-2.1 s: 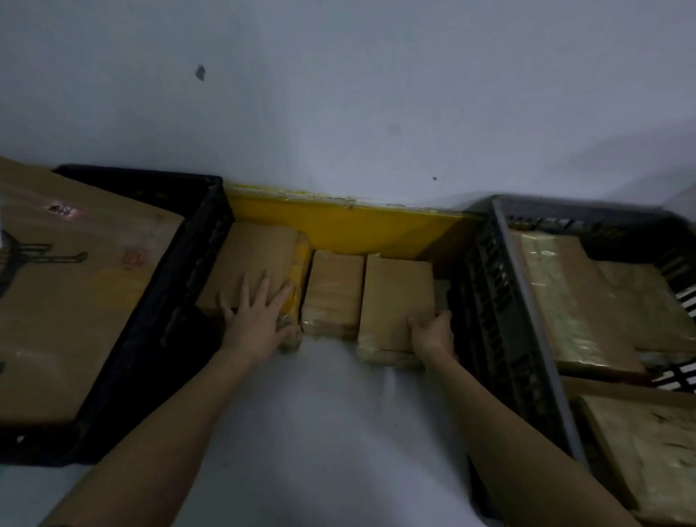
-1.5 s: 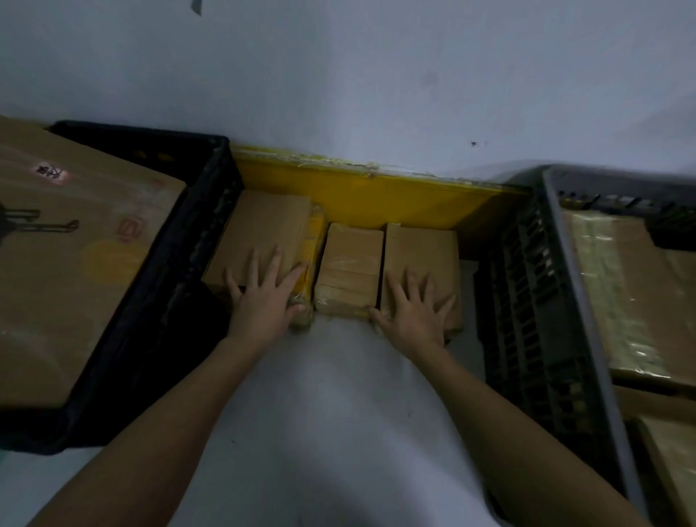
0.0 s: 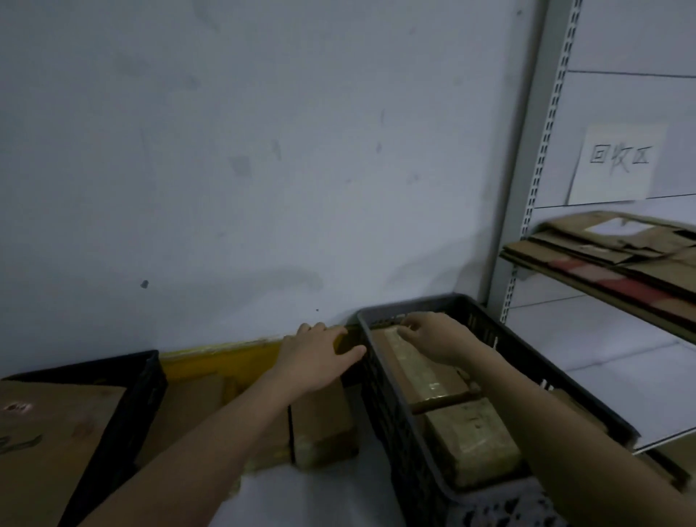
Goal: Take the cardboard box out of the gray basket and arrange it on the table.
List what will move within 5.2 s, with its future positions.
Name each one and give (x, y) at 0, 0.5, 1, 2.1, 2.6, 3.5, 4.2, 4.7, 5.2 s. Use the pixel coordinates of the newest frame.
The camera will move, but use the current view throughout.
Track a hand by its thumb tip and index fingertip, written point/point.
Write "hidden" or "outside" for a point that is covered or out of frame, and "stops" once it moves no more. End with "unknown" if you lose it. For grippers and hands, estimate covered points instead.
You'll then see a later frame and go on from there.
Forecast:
small taped box with handwriting: (471, 438) (471, 438) (482, 437) (446, 344) (359, 367) (164, 418) (261, 382) stops
small narrow box with white label: (576, 411) (576, 411) (558, 424) (554, 357) (473, 350) (267, 380) (310, 362) (298, 372) (296, 372)
left hand: (365, 346)/(346, 329) (522, 437)/(492, 383) (517, 474)/(498, 399) (487, 345)/(422, 309) (395, 355)/(330, 334) (181, 412)/(130, 394) (280, 375)/(244, 361) (279, 374)/(248, 369) (268, 380)/(252, 368)
right hand: (396, 327)/(399, 326) (520, 364)/(516, 361) (575, 458)/(521, 392) (557, 356)/(551, 323) (472, 354)/(466, 318) (262, 403)/(289, 350) (297, 377)/(318, 351) (282, 399)/(296, 364) (292, 394)/(294, 365)

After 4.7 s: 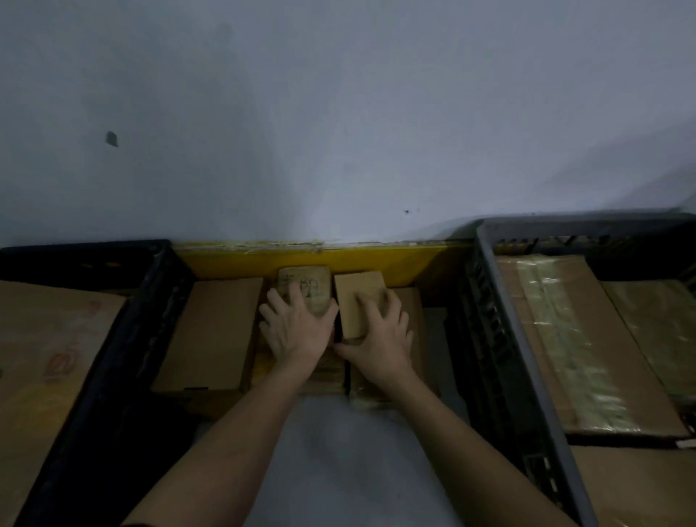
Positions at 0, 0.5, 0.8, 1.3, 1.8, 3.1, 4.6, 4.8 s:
large box with split top seam: (636, 487) (636, 487) (636, 487) (636, 487) (636, 487) (683, 522) outside outside
left hand: (334, 301)/(291, 283) (317, 309)/(297, 283) (312, 316)/(303, 287) (287, 341)/(282, 300) outside/(445, 386) outside/(625, 438) outside outside
right hand: (335, 342)/(359, 291) (349, 331)/(356, 290) (353, 324)/(375, 287) (352, 348)/(376, 308) (562, 499)/(558, 415) outside unknown

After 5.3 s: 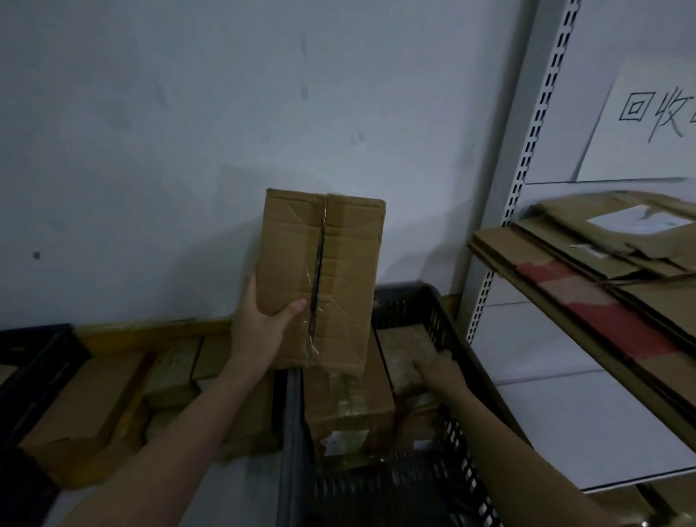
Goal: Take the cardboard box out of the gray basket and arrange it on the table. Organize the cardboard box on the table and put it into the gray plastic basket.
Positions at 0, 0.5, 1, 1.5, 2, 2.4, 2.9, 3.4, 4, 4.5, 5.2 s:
large box with split top seam: (320, 280) (311, 278) (274, 285) (120, 348) outside outside outside outside outside (55, 512) (55, 512)
small box wrapped in shiny tape: (408, 359) (408, 353) (406, 298) (297, 310) (124, 512) outside outside (148, 517) (152, 508) stops
left hand: (307, 299)/(264, 264) (299, 298)/(259, 264) (265, 307)/(214, 273) (83, 391)/(24, 348) outside outside outside outside/(64, 499) outside/(68, 498) (53, 526)/(64, 485) (196, 461)/(209, 425)
right hand: (412, 359)/(444, 354) (414, 372)/(437, 361) (416, 320)/(446, 307) (308, 342)/(344, 322) outside/(177, 517) outside outside outside/(159, 486) outside/(144, 493) (89, 498)/(115, 482) (234, 438)/(247, 434)

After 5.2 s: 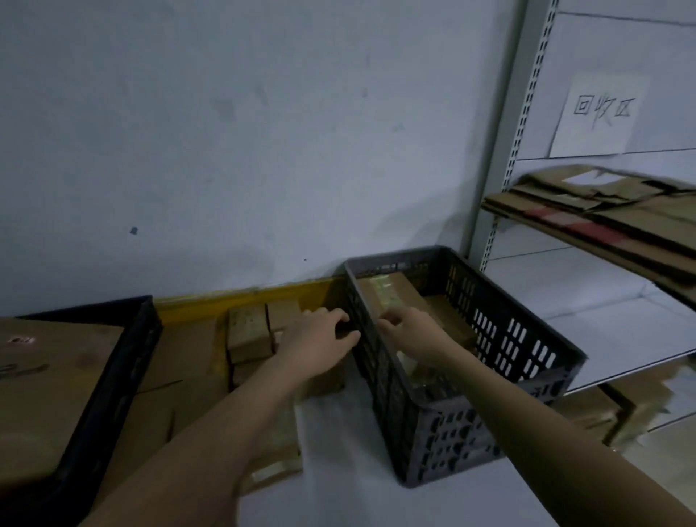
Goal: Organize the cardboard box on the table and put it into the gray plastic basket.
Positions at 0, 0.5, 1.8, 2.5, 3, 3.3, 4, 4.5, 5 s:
large box with yellowish tape strip: (394, 302) (394, 302) (416, 211) (406, 248) (402, 253) (394, 245) (365, 219) (284, 312) (331, 407)
flat plain tan box: (449, 321) (449, 321) (449, 321) (446, 319) (444, 324) (441, 315) (453, 250) (406, 283) (401, 295)
left hand: (360, 328)/(349, 318) (441, 324)/(428, 304) (422, 240)/(389, 230) (407, 277)/(376, 261) (403, 283)/(378, 263) (400, 280)/(379, 261) (374, 268)/(344, 249) (282, 369)/(253, 346) (315, 437)/(296, 418)
right hand: (376, 318)/(375, 323) (485, 318)/(483, 324) (481, 233)/(468, 224) (441, 344)/(464, 322) (446, 345)/(476, 326) (456, 323)/(471, 312) (482, 271)/(487, 261) (440, 318)/(442, 310) (440, 333)/(440, 325)

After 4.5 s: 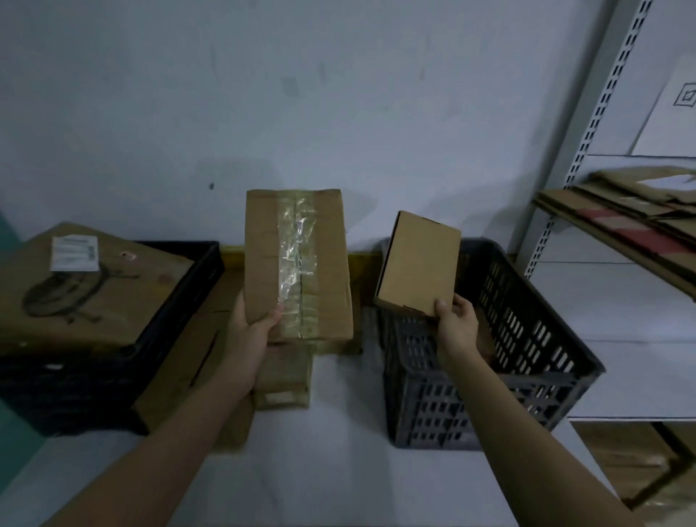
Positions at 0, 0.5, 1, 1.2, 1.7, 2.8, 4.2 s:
large box with yellowish tape strip: (297, 265) (327, 355) (351, 374) (355, 384) (353, 349) stops
flat plain tan box: (419, 264) (410, 274) (385, 280) (363, 287) (293, 318) (282, 356) (283, 347)
small box with printed text and barcode: (484, 339) (484, 339) (484, 339) (484, 339) (484, 339) (484, 339) (473, 323)
left hand: (282, 307)/(264, 284) (302, 370)/(293, 354) (337, 376)/(321, 368) (332, 366)/(318, 364) (229, 359)/(226, 349) (232, 365)/(239, 347) (451, 299)/(442, 299)
right hand: (442, 301)/(449, 295) (436, 312)/(442, 307) (419, 305)/(419, 298) (400, 306)/(399, 298) (318, 328)/(320, 315) (264, 394)/(273, 366) (475, 306)/(475, 319)

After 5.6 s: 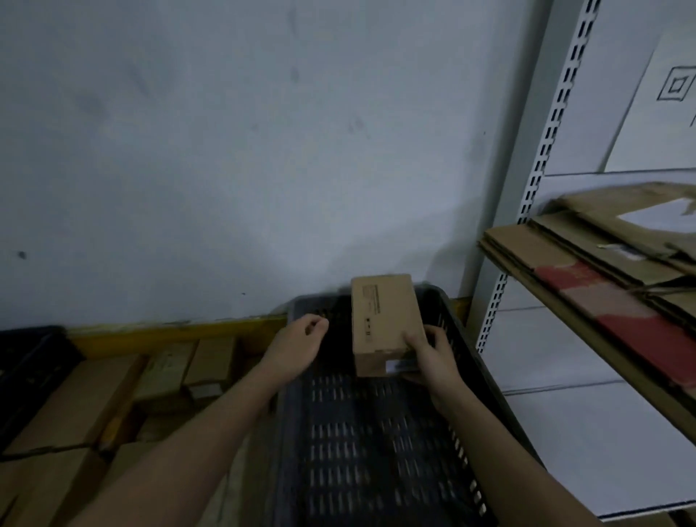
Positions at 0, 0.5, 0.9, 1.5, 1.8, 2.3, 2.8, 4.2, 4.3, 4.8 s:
large box with yellowish tape strip: (234, 484) (234, 484) (234, 484) (234, 484) (234, 484) (234, 484) outside (86, 386) (77, 361) (119, 348)
small box with printed text and barcode: (386, 323) (239, 321) (122, 433) (106, 504) (104, 513) stops
left hand: (325, 318)/(324, 318) (149, 372)/(152, 366) outside/(13, 498) outside outside outside outside outside outside outside
right hand: (409, 332)/(417, 326) (254, 335)/(268, 330) (109, 454)/(146, 443) outside/(77, 507) outside/(69, 517) outside/(112, 509) outside outside/(109, 416) (40, 526)/(53, 422) outside/(77, 386)

